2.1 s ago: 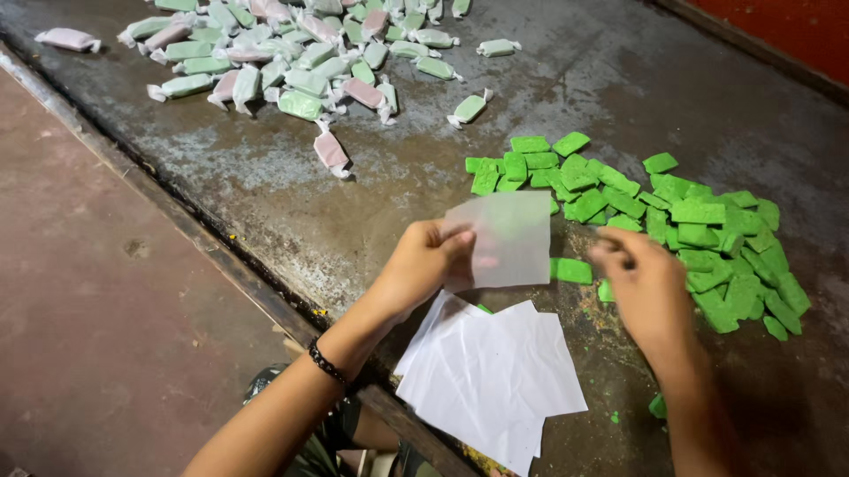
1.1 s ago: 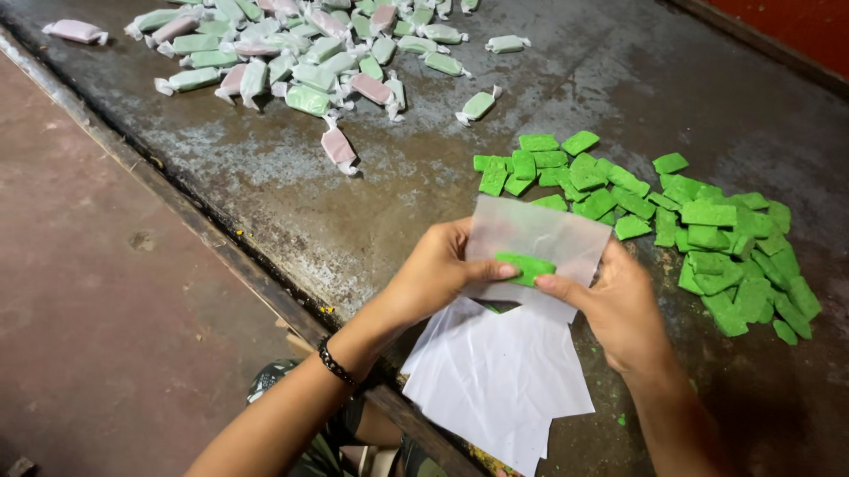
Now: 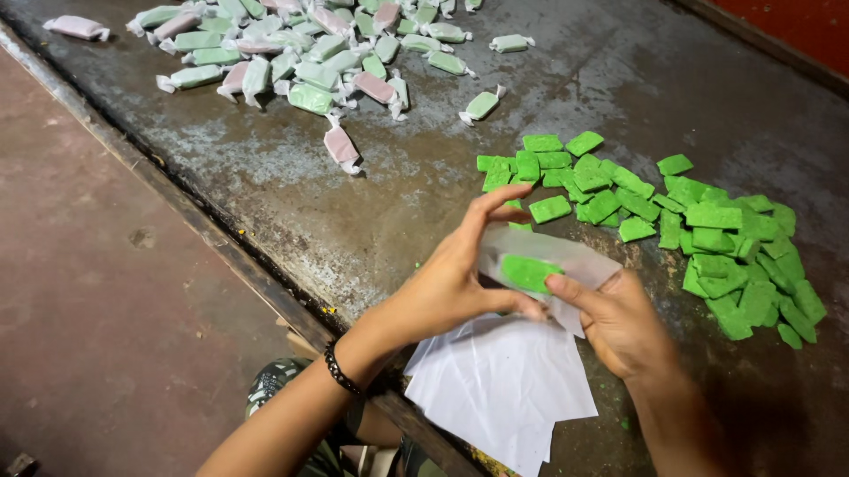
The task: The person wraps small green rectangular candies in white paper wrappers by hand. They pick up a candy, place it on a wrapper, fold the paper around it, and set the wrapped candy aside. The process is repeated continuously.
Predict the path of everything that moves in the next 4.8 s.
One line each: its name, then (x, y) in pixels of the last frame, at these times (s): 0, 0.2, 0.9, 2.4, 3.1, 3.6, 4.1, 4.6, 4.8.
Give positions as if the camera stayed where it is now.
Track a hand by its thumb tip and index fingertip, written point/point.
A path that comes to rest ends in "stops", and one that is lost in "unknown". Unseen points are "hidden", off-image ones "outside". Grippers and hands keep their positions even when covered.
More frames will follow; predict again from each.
green candy: (519, 219) (519, 219) (519, 219) (519, 219) (659, 162) (651, 220) (644, 266) (523, 324) (520, 310)
white paper wrapper: hidden hidden hidden hidden hidden (514, 312) (514, 312) (495, 324) (482, 315)
left hand: (540, 307)/(527, 193) (529, 288)/(520, 199) (530, 293)/(541, 271) (495, 305)/(491, 297) (560, 252)/(563, 235) (774, 383)/(787, 366) (471, 285)/(446, 251) (466, 282)/(463, 284) (456, 266)/(465, 266)
right hand: (549, 280)/(547, 255) (552, 284)/(548, 259) (550, 284)/(550, 240) (535, 273)/(558, 243) (684, 157)/(702, 134) unknown

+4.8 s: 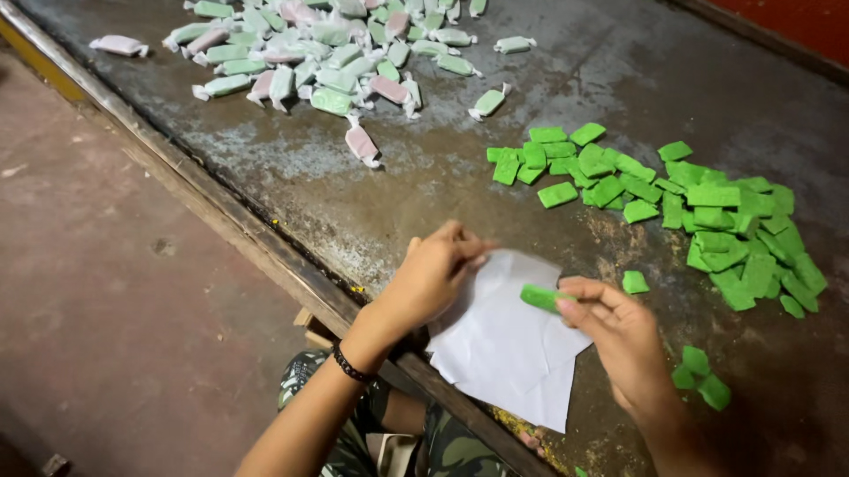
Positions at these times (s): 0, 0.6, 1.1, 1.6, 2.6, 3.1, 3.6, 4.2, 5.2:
green candy: (544, 298) (529, 236) (554, 178) (565, 163) (549, 185) (560, 167) (173, 97) stops
white paper wrapper: (507, 305) (533, 242) (552, 186) (569, 168) (549, 183) (560, 166) (173, 97) stops
green candy: (557, 193) (557, 193) (557, 193) (557, 193) (557, 193) (557, 193) (557, 193) (572, 198) (527, 270)
white paper wrapper: hidden (488, 321) (488, 321) (488, 321) (488, 321) (488, 321) (488, 321) (515, 291) (497, 289)
left hand: (479, 260)/(487, 260) (509, 219)/(502, 190) (541, 184)/(535, 113) (488, 158)/(466, 72) (545, 203)/(543, 174) (533, 171)/(528, 179) (496, 234)/(485, 210) (492, 264)/(493, 261) (503, 225)/(499, 231)
right hand: (565, 312)/(562, 296) (540, 236)/(544, 219) (555, 186)/(582, 130) (582, 168)/(580, 158) (580, 179)/(579, 170) (599, 163)/(601, 168) (555, 192)/(562, 179) (577, 208)/(585, 193) (547, 265)/(542, 251)

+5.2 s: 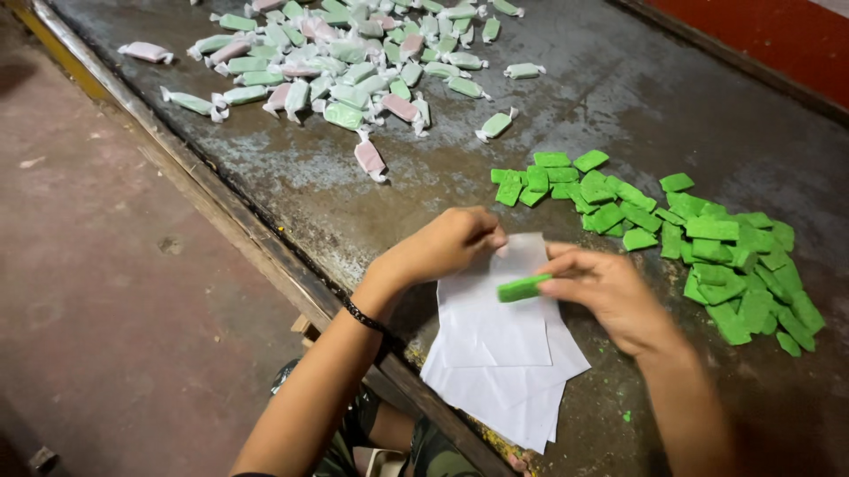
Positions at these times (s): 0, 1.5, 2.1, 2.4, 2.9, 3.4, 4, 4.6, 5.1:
green candy: (524, 288) (519, 284) (499, 310) (501, 303) (525, 290) (525, 288) hidden hidden hidden
white paper wrapper: (495, 305) (520, 286) (501, 293) (505, 296) (524, 290) (524, 288) hidden hidden hidden
green candy: hidden hidden hidden hidden (642, 240) (642, 240) (602, 243) (513, 282) (531, 274)
white paper wrapper: hidden hidden hidden hidden hidden hidden (487, 300) (516, 272) (537, 274)
left hand: (504, 243)/(500, 249) (476, 270)/(473, 215) (498, 292)/(485, 236) (497, 298)/(498, 284) (505, 309)/(506, 280) (496, 307)/(493, 302) (473, 271)/(468, 277) (505, 291)/(490, 219) (503, 289)/(500, 249)
right hand: (545, 284)/(540, 270) (534, 282)/(534, 272) (510, 308)/(541, 236) (521, 305)/(520, 274) (551, 282)/(549, 283) (547, 266)/(555, 264) (594, 243)/(616, 221) (516, 290)/(536, 240) (544, 275)/(542, 272)

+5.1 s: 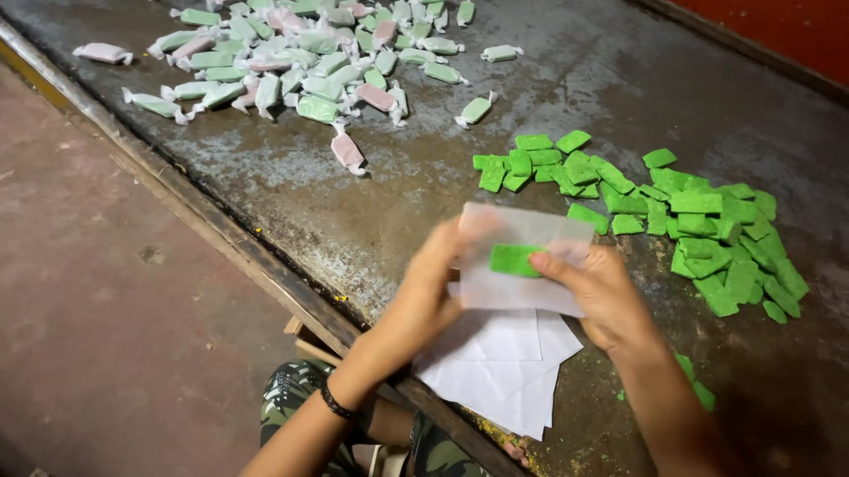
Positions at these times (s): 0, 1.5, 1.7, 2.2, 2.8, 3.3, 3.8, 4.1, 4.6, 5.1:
green candy: (516, 260) (507, 269) (153, 79) stops
white paper wrapper: (523, 260) (507, 269) (153, 79) stops
green candy: (588, 219) (588, 219) (588, 219) (606, 238) (520, 269) (518, 257) (528, 238) (515, 254) (528, 272) (529, 257)
white paper wrapper: hidden hidden (494, 314) (509, 281) (523, 262) (527, 256) (535, 246) (529, 247) (533, 269) (529, 257)
left hand: (489, 277)/(483, 237) (480, 284)/(482, 279) (470, 272)/(448, 249) (480, 267)/(479, 261) (528, 293)/(519, 255) (513, 258)/(504, 240) (463, 222)/(455, 176) (516, 245)/(497, 243) (526, 278)/(529, 256) (507, 267)/(509, 258)
right hand: (530, 260)/(529, 257) (542, 255)/(543, 247) (578, 239)/(581, 208) (598, 249)/(606, 228) (530, 272)/(559, 200) (536, 261)/(536, 251) (552, 237)/(546, 236) (546, 260)/(537, 234) (540, 262)/(536, 249) (556, 247)/(570, 249)

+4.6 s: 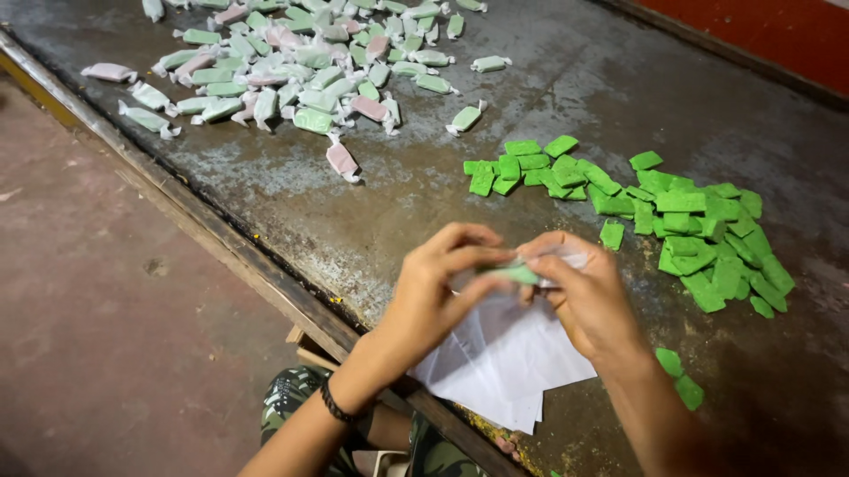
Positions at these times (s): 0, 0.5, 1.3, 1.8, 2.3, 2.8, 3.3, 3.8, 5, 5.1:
green candy: (515, 273) (516, 259) (378, 134) stops
white paper wrapper: (520, 270) (516, 259) (378, 134) stops
chipped green candy: hidden hidden hidden hidden (679, 246) (609, 305) (624, 381) stops
green candy: hidden hidden hidden hidden hidden hidden hidden (576, 279) (547, 278) (552, 289)
white paper wrapper: hidden hidden hidden (491, 338) (491, 338) (485, 325) (486, 314) (557, 280) (554, 272) (561, 283)
left hand: (510, 278)/(512, 256) (491, 267)/(493, 258) (507, 317)/(495, 298) (471, 286)/(474, 278) (471, 279)/(477, 278) (469, 260)/(448, 278) (465, 271)/(458, 262) (553, 270)/(538, 237) (548, 270)/(527, 264) (551, 274)/(527, 250)
right hand: (527, 263)/(522, 251) (542, 249)/(555, 250) (629, 271)/(602, 260) (681, 378)/(667, 356) (664, 259)/(686, 239) (621, 283)/(607, 274) (673, 277)/(686, 255) (603, 280)/(594, 276) (580, 302)/(584, 241) (563, 315)/(601, 230)

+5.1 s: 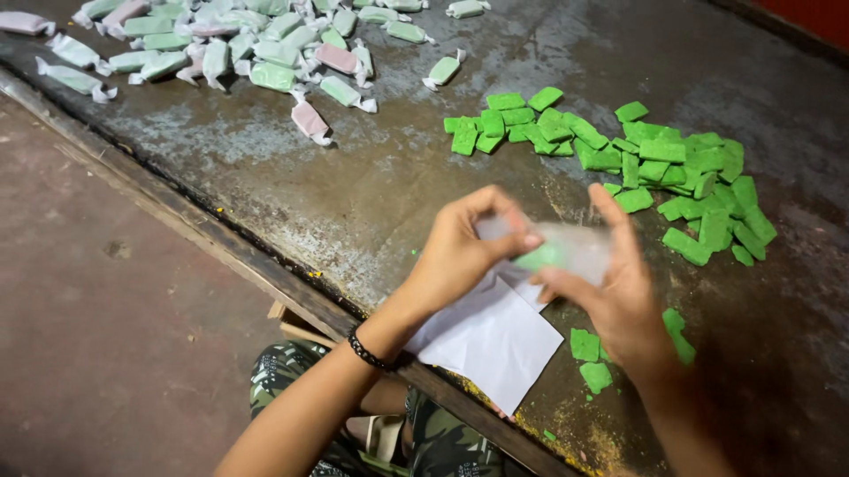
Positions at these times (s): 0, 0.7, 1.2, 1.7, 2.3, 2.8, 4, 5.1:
green candy: (540, 254) (561, 244) (547, 281) (292, 86) stops
white paper wrapper: (550, 248) (562, 244) (547, 281) (292, 86) stops
green candy: (633, 200) (633, 200) (633, 200) (619, 212) (588, 250) (507, 266) (553, 252) (517, 266)
white paper wrapper: hidden hidden hidden (485, 329) (502, 259) (500, 252) (496, 290) (508, 271)
left hand: (539, 239)/(513, 214) (534, 262)/(543, 227) (525, 294)/(514, 295) (478, 280)/(472, 275) (463, 227)/(459, 230) (468, 221)/(447, 251) (469, 258)/(481, 216) (502, 281)/(497, 208)
right hand: (552, 280)/(589, 188) (595, 245)/(594, 239) (574, 256)/(581, 247) (608, 229)/(618, 220) (610, 261)/(616, 225) (543, 268)/(536, 251) (581, 251)/(584, 227) (535, 269)/(551, 227)

